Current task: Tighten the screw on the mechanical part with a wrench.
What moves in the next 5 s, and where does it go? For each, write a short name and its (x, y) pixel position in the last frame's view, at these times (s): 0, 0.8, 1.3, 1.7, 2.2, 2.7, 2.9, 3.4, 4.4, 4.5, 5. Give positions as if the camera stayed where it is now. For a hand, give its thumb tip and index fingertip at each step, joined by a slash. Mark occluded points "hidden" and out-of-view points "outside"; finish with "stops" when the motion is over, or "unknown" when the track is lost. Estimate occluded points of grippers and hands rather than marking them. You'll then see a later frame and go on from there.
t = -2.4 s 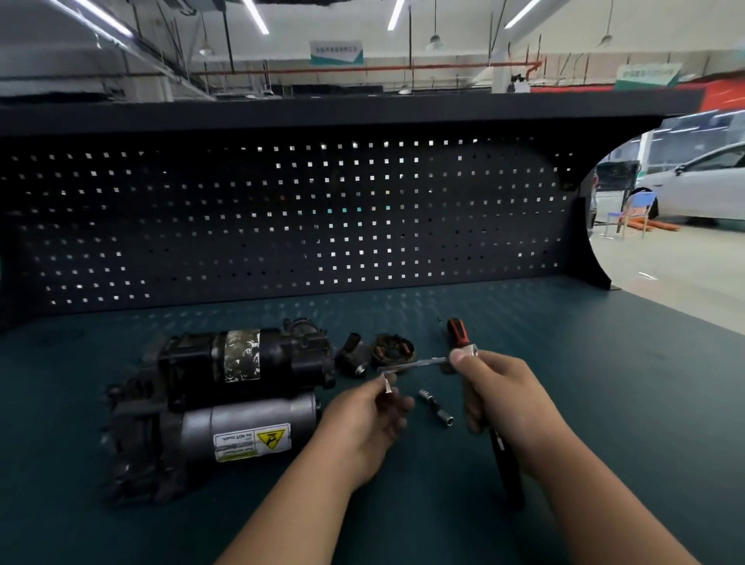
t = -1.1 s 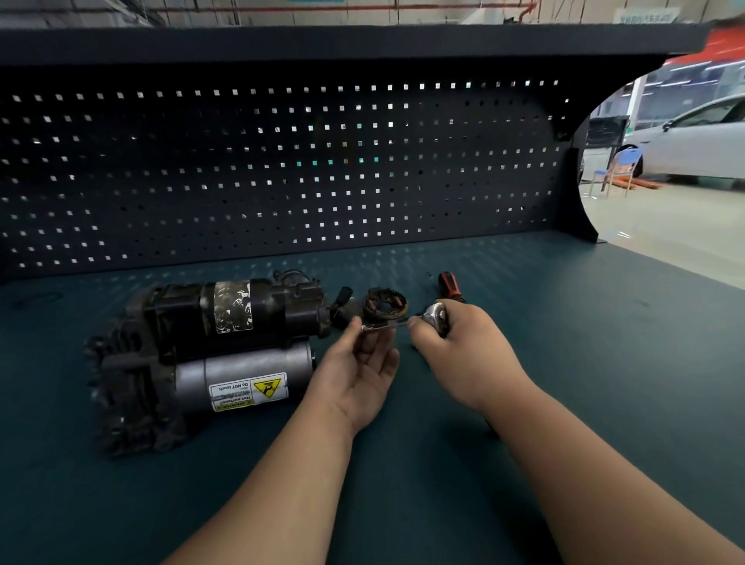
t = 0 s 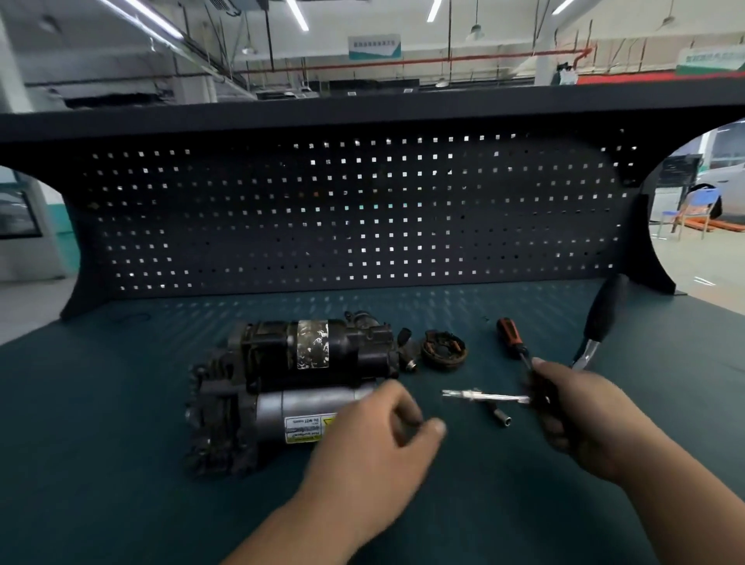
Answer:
ratchet wrench with black handle and extension bar: (575, 367) (420, 331) (423, 339) (420, 338) (425, 338) (424, 340) (428, 343) (428, 349) (426, 333) (423, 320) (417, 325)
left hand: (442, 413)/(415, 411) (268, 360)/(248, 312) (272, 361)/(248, 313) (271, 361)/(246, 314) (271, 361)/(247, 313) (269, 359)/(245, 312) (269, 358)/(246, 314) (273, 358)/(245, 313) (297, 355)/(300, 347) (297, 352)/(299, 347) (299, 358)/(292, 351)
right hand: (526, 360)/(518, 384) (384, 343)/(386, 359) (388, 348)/(392, 362) (383, 347)/(392, 359) (389, 347)/(393, 365) (389, 349)/(391, 363) (393, 348)/(391, 367) (389, 369)/(382, 368) (404, 350)/(389, 337) (406, 327)/(398, 334) (409, 327)/(397, 341)

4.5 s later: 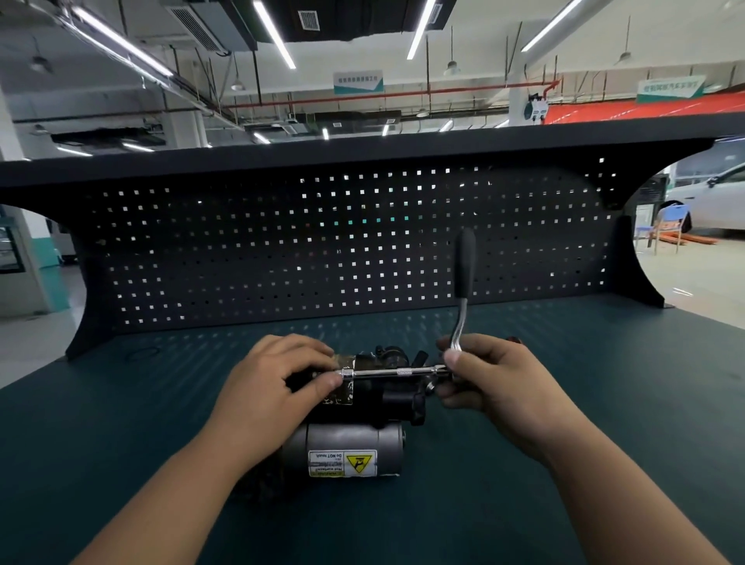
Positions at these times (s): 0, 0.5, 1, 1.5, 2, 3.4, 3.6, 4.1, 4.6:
ratchet wrench with black handle and extension bar: (455, 344) (448, 348) (463, 370) (473, 357) (464, 357) (467, 381) (462, 352) (454, 370) (464, 391)
left hand: (338, 379)/(343, 374) (340, 385)/(336, 378) (344, 373)/(336, 368) (341, 392)/(331, 377) (329, 384)/(335, 357) (322, 388)/(305, 342) (322, 388)/(316, 357) (325, 390)/(300, 319) (313, 387)/(312, 358)
right hand: (439, 351)/(432, 358) (440, 351)/(430, 364) (438, 374)/(427, 353) (420, 342)/(421, 365) (420, 343)/(425, 361) (425, 356)/(411, 352) (420, 350)/(414, 386) (423, 343)/(389, 360) (418, 367)/(407, 371)

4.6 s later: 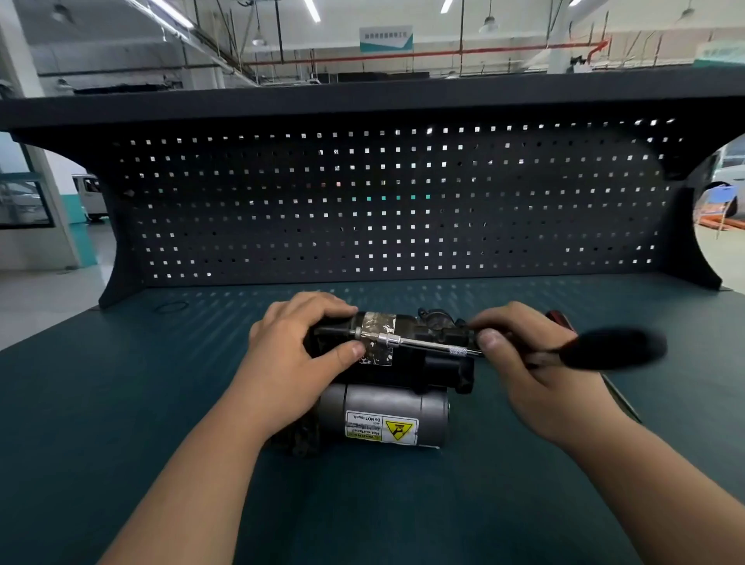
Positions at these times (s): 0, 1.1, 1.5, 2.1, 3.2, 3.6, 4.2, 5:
ratchet wrench with black handle and extension bar: (533, 358) (526, 350) (510, 338) (517, 326) (531, 339) (528, 320) (527, 334) (534, 328)
left hand: (360, 344)/(361, 314) (382, 341)/(389, 321) (360, 341)/(362, 295) (354, 342)/(382, 312) (356, 346)/(382, 318) (357, 348)/(381, 321) (357, 351)/(380, 325) (356, 345)/(379, 316)
right hand: (480, 329)/(465, 334) (491, 371)/(476, 334) (506, 315)/(490, 351) (498, 338)/(496, 315) (499, 360)/(491, 317) (493, 329)/(495, 342) (496, 349)/(494, 336) (507, 338)/(508, 307)

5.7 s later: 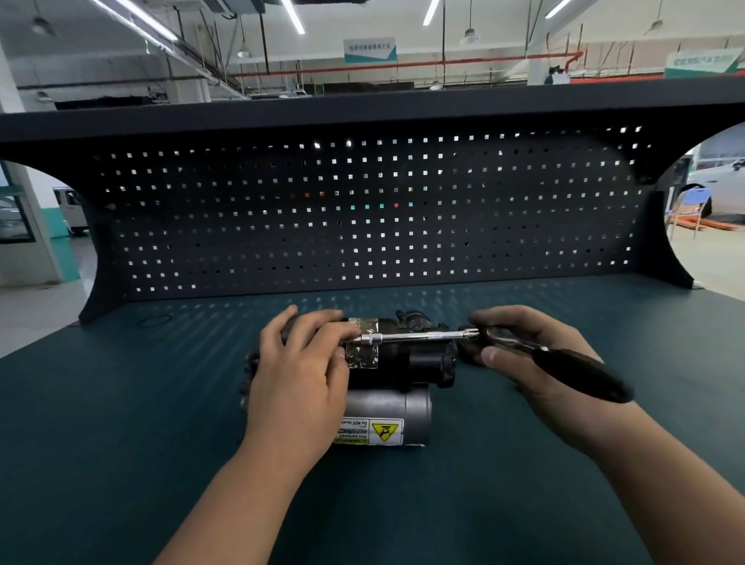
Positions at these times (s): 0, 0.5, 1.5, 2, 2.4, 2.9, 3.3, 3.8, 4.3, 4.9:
ratchet wrench with black handle and extension bar: (503, 340) (494, 341) (501, 341) (502, 330) (490, 331) (501, 357) (493, 347) (503, 328) (506, 334) (500, 318)
left hand: (333, 351)/(352, 330) (343, 349)/(346, 305) (341, 350)/(349, 313) (340, 353)/(287, 291) (351, 354)/(283, 285) (338, 346)/(310, 286) (337, 347)/(360, 327) (340, 349)/(367, 333) (336, 348)/(358, 321) (344, 350)/(351, 312)
right hand: (479, 354)/(469, 322) (488, 311)/(475, 347) (473, 354)/(466, 328) (441, 318)/(449, 340) (450, 312)/(455, 351) (449, 330)/(447, 316) (459, 304)/(447, 338) (467, 308)/(450, 321) (464, 305)/(442, 311) (453, 305)/(440, 332)

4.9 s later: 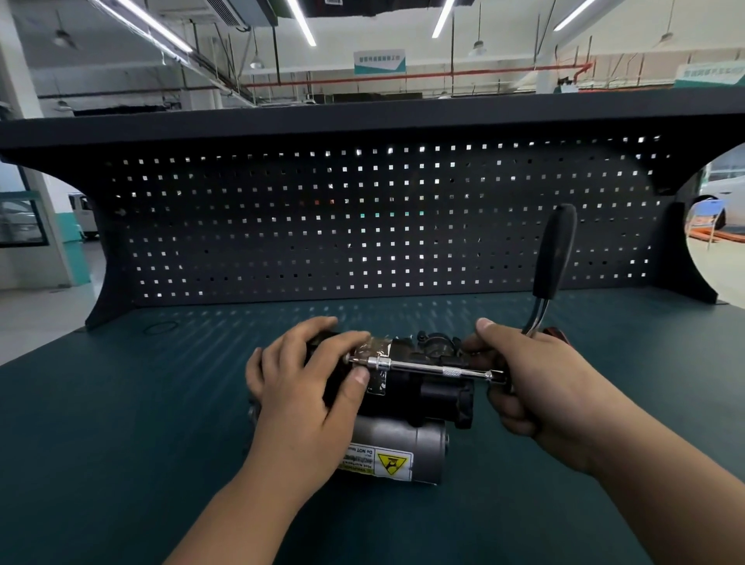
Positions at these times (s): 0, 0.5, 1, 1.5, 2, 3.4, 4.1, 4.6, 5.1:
ratchet wrench with black handle and extension bar: (524, 335) (512, 362) (527, 372) (507, 332) stops
black and silver air compressor assembly: (363, 409) (363, 407) (363, 407) (366, 387) stops
left hand: (357, 368)/(364, 326) (366, 362)/(371, 333) (366, 360)/(377, 346) (399, 380)/(373, 338) (360, 351)/(342, 308) (340, 367)/(378, 332) (373, 355)/(390, 357) (376, 357)/(387, 357) (380, 360)/(389, 363)
right hand: (472, 320)/(457, 349) (480, 324)/(471, 344) (482, 361)/(485, 322) (504, 283)/(475, 329) (497, 314)/(474, 321) (493, 322)/(490, 344) (485, 342)/(492, 323) (488, 337)/(489, 336) (496, 314)/(486, 343)

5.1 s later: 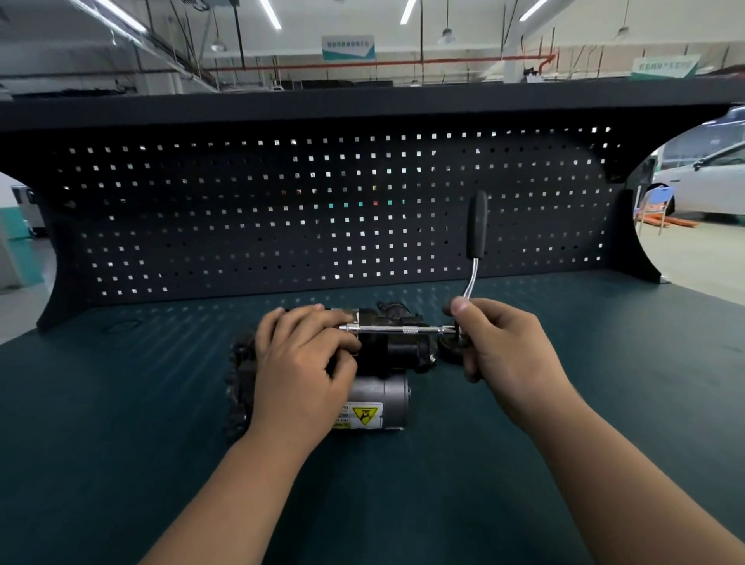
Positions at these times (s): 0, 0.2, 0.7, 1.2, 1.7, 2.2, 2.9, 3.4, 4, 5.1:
ratchet wrench with black handle and extension bar: (461, 315) (461, 308) (470, 318) (465, 310) (462, 317) (466, 315) (462, 331) (464, 315) (460, 320) (459, 324)
left hand: (343, 346)/(353, 349) (344, 344)/(354, 349) (345, 346)/(357, 348) (354, 365)/(356, 356) (358, 365)/(368, 347) (362, 364)/(363, 344) (358, 367)/(367, 363) (363, 367)/(361, 339) (370, 374)/(370, 339) (372, 373)/(372, 339)
right hand: (453, 297)/(444, 325) (449, 303)/(442, 305) (445, 329)/(444, 292) (448, 311)/(454, 329) (447, 299)/(450, 326) (448, 330)/(443, 299) (451, 298)/(443, 326) (442, 323)/(437, 293) (452, 292)/(442, 324) (451, 299)/(446, 323)

